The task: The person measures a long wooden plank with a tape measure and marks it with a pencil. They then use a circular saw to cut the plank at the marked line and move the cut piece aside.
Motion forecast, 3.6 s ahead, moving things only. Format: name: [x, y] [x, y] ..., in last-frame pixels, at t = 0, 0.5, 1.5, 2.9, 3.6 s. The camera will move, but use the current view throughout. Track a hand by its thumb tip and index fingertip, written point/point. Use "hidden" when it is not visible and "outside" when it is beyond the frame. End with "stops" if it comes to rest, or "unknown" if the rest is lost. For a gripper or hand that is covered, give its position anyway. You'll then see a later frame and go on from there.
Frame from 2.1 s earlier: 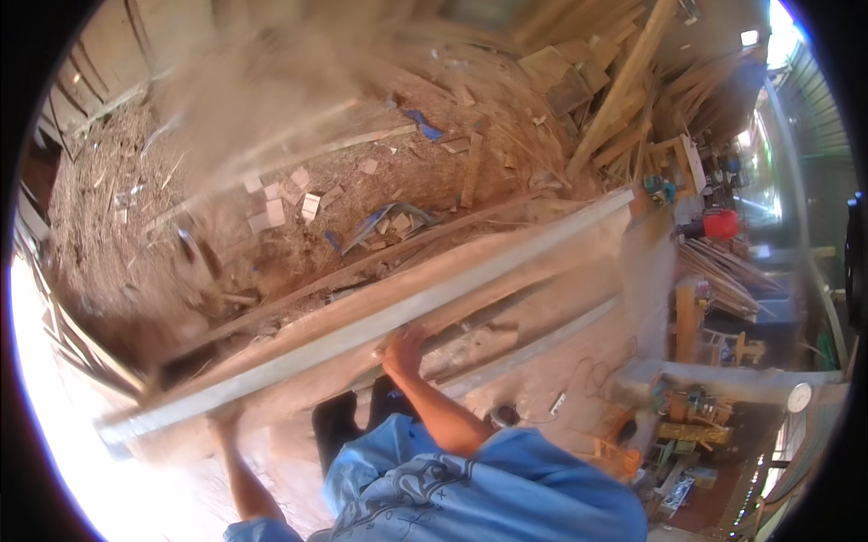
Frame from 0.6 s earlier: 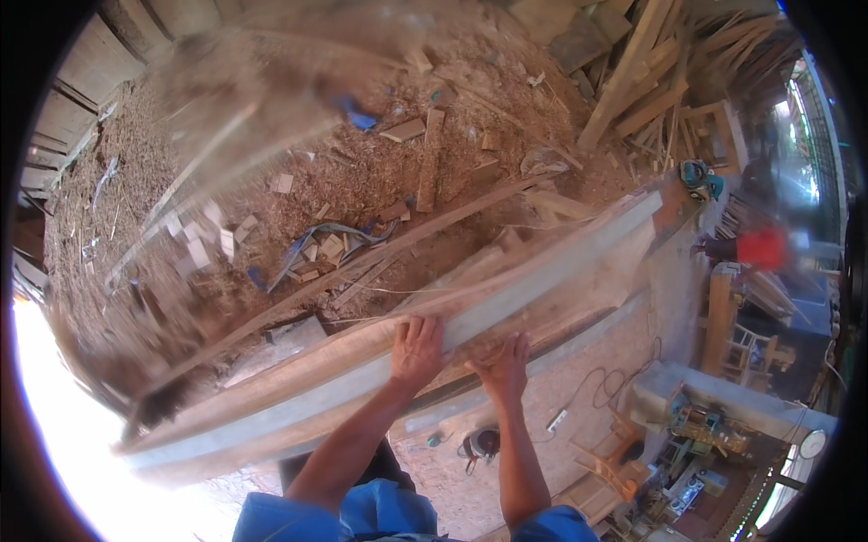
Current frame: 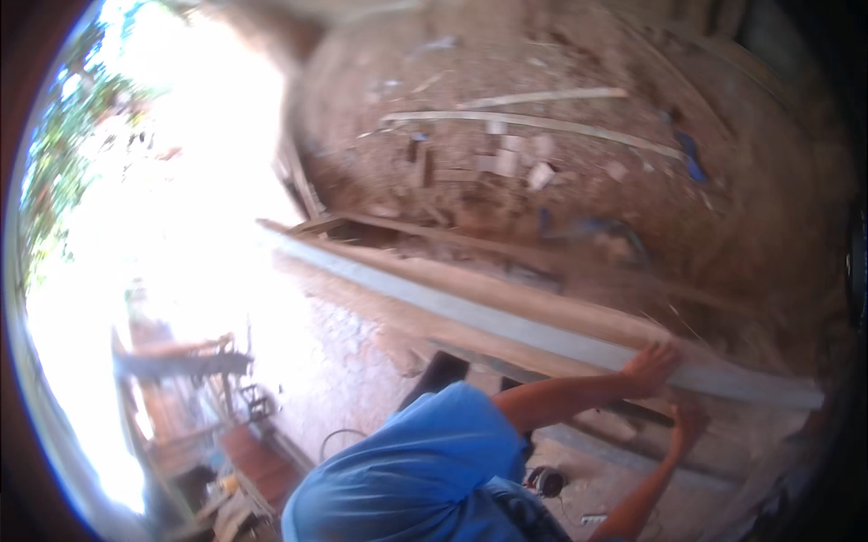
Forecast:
long gray metal straightedge: [522, 329] [487, 309] [370, 278] stops
left hand: [662, 388]/[680, 353] [400, 322]/[395, 312] [321, 245]/[311, 266] stops
right hand: [671, 412]/[690, 406] [667, 367]/[678, 359] [391, 296]/[394, 271] stops

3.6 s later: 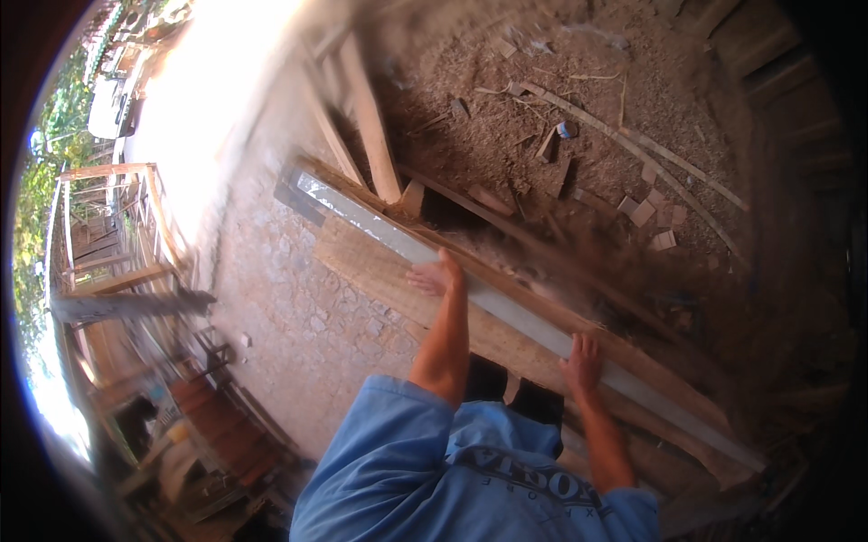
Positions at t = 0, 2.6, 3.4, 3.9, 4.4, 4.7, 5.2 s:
long gray metal straightedge: [542, 333] [604, 371] [579, 354] [536, 328] [450, 276] [408, 248] [435, 266]
yellow pencil: hidden hidden [617, 390] [545, 267] [385, 203] [357, 192] [368, 204]
left hand: [444, 247]/[412, 268] [482, 287]/[444, 263] [518, 306]/[464, 283] [446, 272]/[393, 248] [448, 275]/[400, 249] [432, 272]/[402, 249] [449, 278]/[404, 251]

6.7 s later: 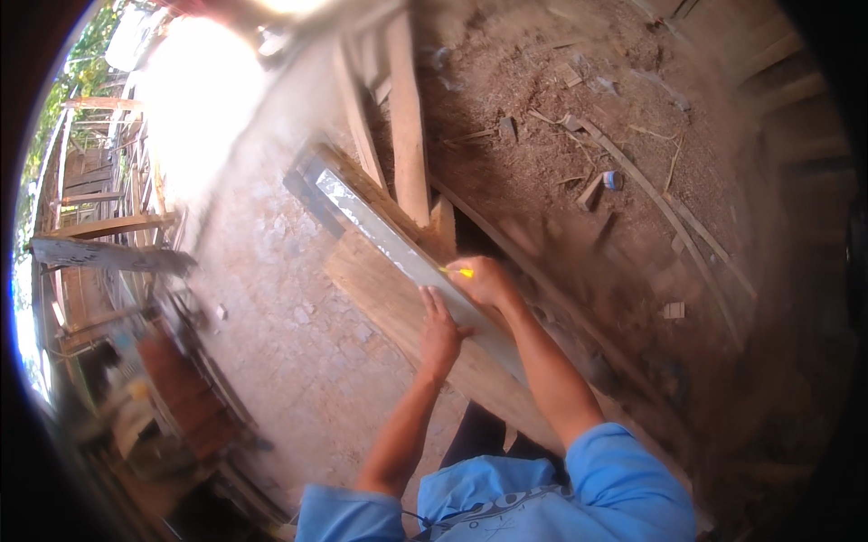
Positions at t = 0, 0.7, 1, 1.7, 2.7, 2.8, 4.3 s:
long gray metal straightedge: [502, 352] [548, 390] [565, 408] [569, 408] [621, 447] [619, 444] [605, 431]
yellow pencil: [458, 271] [566, 380] [605, 418] [579, 385] [664, 471] [670, 475] [665, 458]
left hand: [477, 331]/[430, 289] [471, 326]/[426, 284] [468, 323]/[423, 281] [551, 437]/[559, 396] [569, 452]/[580, 412] [571, 450]/[580, 411] [591, 453]/[589, 420]
right hand: [454, 274]/[450, 262] [563, 386]/[560, 376] [601, 423]/[599, 413] [575, 390]/[574, 380] [663, 475]/[661, 468] [669, 477]/[669, 472] [664, 458]/[659, 454]

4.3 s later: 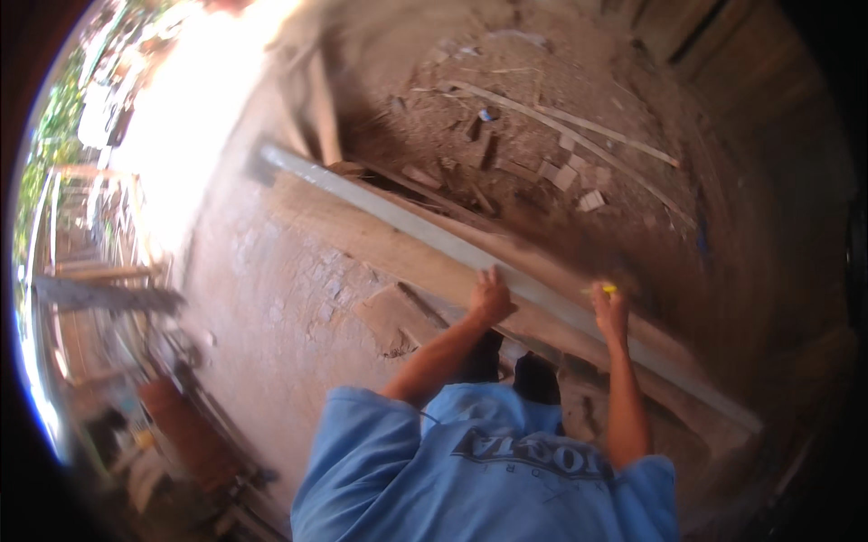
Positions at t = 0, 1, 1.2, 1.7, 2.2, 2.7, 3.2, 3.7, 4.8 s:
long gray metal straightedge: [522, 286] [576, 318] [568, 315] [551, 307] [595, 332] [619, 349] [647, 360] [673, 377] [682, 385]
yellow pencil: [602, 289] [594, 355] [632, 340] [571, 291] [621, 325] [698, 374] [722, 378] [705, 376] [754, 415]
left hand: [516, 312]/[498, 276] [508, 304]/[489, 273] [544, 346]/[542, 307] [576, 368]/[579, 337] [575, 368]/[583, 329] [572, 367]/[578, 326] [630, 367]/[629, 337] [687, 367]/[689, 353] [684, 366]/[685, 354]
right hand: [597, 285]/[593, 289] [597, 349]/[584, 362] [631, 333]/[625, 335] [570, 292]/[568, 291] [619, 325]/[617, 323] [699, 372]/[694, 377] [722, 377]/[717, 378] [705, 377]/[701, 379] [754, 413]/[752, 418]

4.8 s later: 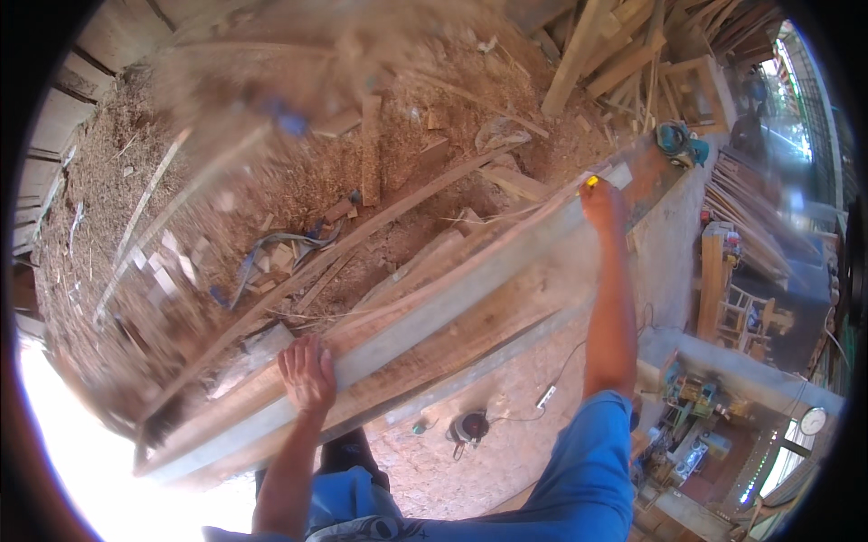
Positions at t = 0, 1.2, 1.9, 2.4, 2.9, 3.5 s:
long gray metal straightedge: [359, 363] [356, 363] [360, 363] [363, 361] [354, 364] [328, 389]
yellow pencil: [590, 183] [527, 205] [583, 179] [567, 182] [538, 206] [417, 292]
right hand: [584, 184]/[593, 188] [522, 211]/[534, 214] [575, 182]/[587, 185] [562, 187]/[573, 187] [530, 212]/[546, 211] [416, 300]/[432, 297]

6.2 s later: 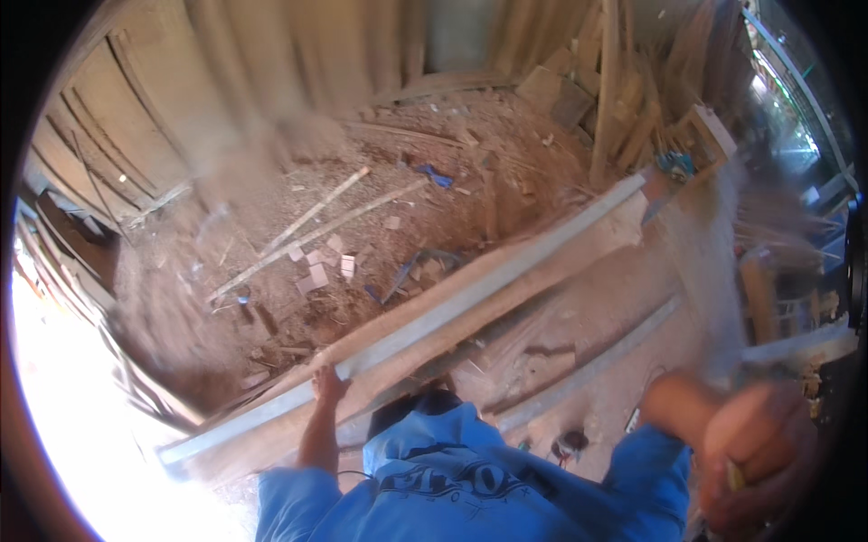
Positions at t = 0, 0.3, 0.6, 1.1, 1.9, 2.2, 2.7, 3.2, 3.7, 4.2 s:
long gray metal straightedge: [400, 339] [394, 343] [388, 348] [383, 351] [425, 389] [430, 388] [431, 391] [399, 395] [372, 403] [303, 444]
left hand: [352, 382]/[334, 362] [354, 382]/[335, 363] [354, 382]/[338, 362] [353, 382]/[338, 362] [379, 429]/[367, 406] [392, 431]/[379, 409] [397, 435]/[383, 415] [385, 434]/[366, 412] [366, 453]/[347, 436] [315, 493]/[299, 478]

